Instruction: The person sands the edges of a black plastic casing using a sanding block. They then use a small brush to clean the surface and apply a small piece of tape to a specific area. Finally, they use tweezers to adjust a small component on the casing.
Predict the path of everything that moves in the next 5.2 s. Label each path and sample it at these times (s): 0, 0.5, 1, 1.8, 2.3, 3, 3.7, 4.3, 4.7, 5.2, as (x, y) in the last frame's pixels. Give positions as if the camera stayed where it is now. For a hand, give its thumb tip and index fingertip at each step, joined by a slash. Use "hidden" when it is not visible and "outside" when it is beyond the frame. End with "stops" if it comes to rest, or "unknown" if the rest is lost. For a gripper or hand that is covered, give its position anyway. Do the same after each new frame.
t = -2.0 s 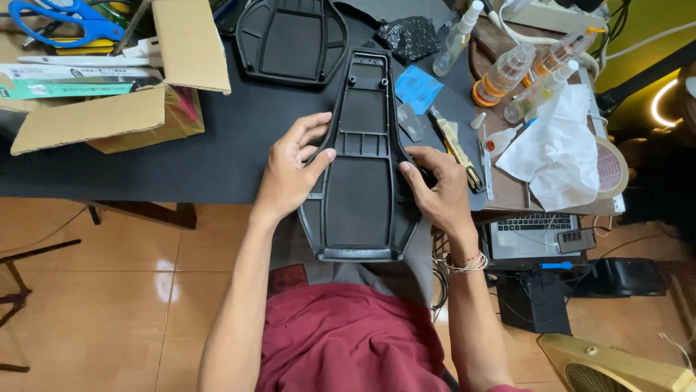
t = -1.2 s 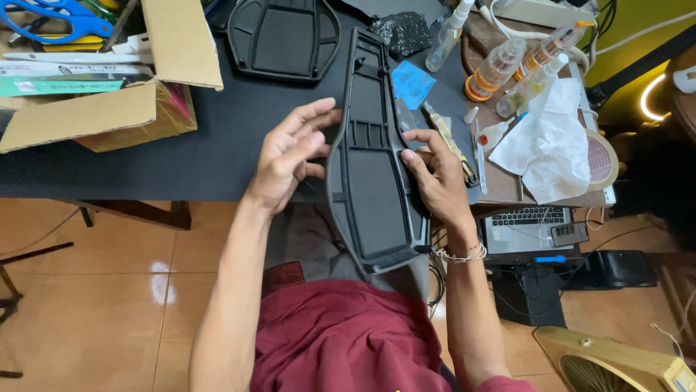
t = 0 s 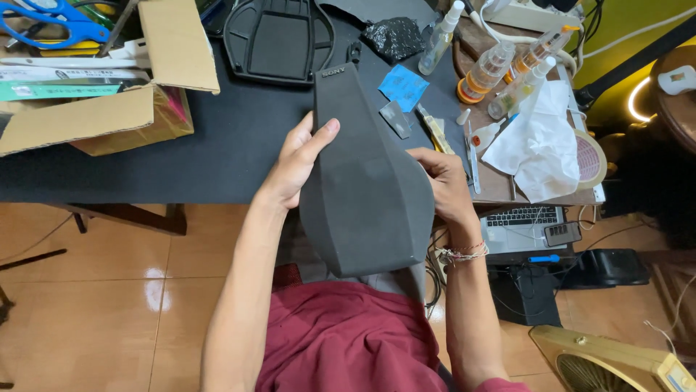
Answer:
black Sony speaker cover: (362, 180) (359, 179) (358, 179) (358, 179) (359, 179) (359, 180) (357, 181) (374, 152) (386, 139) (391, 129)
left hand: (336, 120)/(338, 102) (348, 132)/(352, 119) (351, 132)/(354, 124) (351, 132)/(352, 125) (350, 133)/(353, 124) (350, 131)/(353, 124) (352, 132)/(354, 127) (364, 112)/(358, 89) (351, 112)/(339, 76) (350, 106)/(353, 76)
right hand: (401, 162)/(390, 159) (410, 153)/(397, 151) (408, 155)/(398, 153) (409, 154)/(399, 153) (408, 155)/(399, 153) (405, 163)/(400, 155) (399, 169)/(399, 155) (426, 130)/(424, 124) (437, 110)/(436, 106) (429, 98)/(428, 93)

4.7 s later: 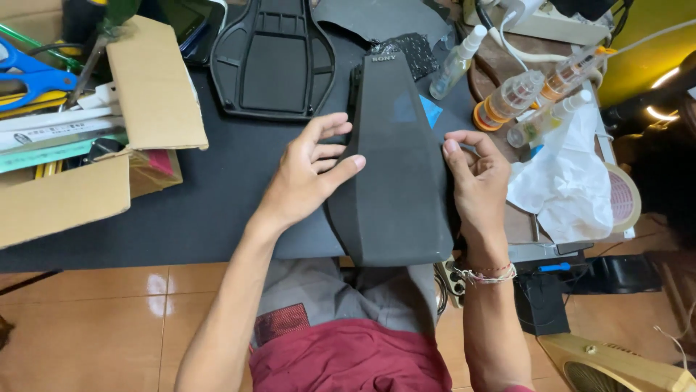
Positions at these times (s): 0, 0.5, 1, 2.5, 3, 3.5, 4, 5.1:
black Sony speaker cover: (394, 166) (396, 157) (391, 152) (400, 151) stops
black ribbed speaker cover: (274, 49) (274, 49) (274, 49) (272, 110) (268, 131) stops
left hand: (359, 164)/(344, 118) (358, 161)/(361, 124) (284, 133)/(283, 121) (268, 204)/(239, 182) (295, 225)/(292, 227) (295, 215)/(298, 208) (289, 216)/(299, 208) (455, 252)/(448, 229)
right hand: (454, 146)/(451, 140) (445, 135)/(443, 128) (403, 114)/(408, 103) (343, 170)/(316, 163) (338, 209)/(328, 200) (324, 211)/(316, 206) (320, 208)/(313, 206) (483, 212)/(490, 213)

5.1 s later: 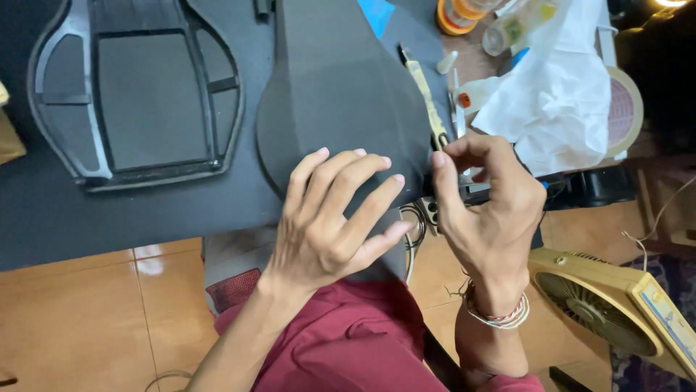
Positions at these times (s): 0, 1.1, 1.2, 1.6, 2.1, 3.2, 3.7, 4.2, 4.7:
metal tweezers: (457, 109) (465, 133) (440, 155) (441, 148) (441, 137) (453, 141) (455, 140) (405, 161) (268, 207)
left hand: (408, 213)/(397, 184) (429, 176)/(427, 141) (416, 162)/(430, 130) (386, 127)/(414, 128) (398, 117)/(418, 117) (410, 121)/(430, 121) (412, 123)/(431, 121) (357, 138)/(371, 139) (201, 191)/(159, 170)
right hand: (445, 153)/(454, 154) (486, 167)/(490, 169) (467, 181)/(472, 185) (558, 69)/(549, 61) (453, 62)/(461, 56) (543, 77)/(533, 67) (519, 74)/(525, 40) (399, 180)/(416, 136) (266, 207)/(263, 192)

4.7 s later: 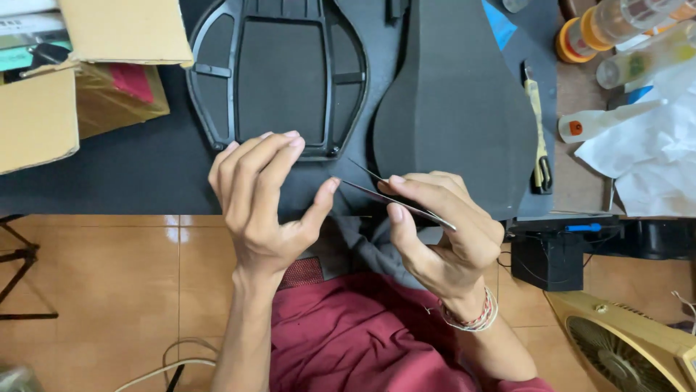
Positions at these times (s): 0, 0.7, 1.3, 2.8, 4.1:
metal tweezers: (398, 198) (387, 201) (389, 205) (387, 200) (490, 239)
left hand: (330, 172)/(299, 147) (318, 166)/(314, 154) (317, 165)/(313, 153) (316, 166)/(314, 154) (394, 206)/(408, 209)
right hand: (394, 198)/(396, 183) (386, 198)/(382, 184) (385, 203)/(381, 189) (388, 201)/(382, 186) (510, 254)/(493, 226)

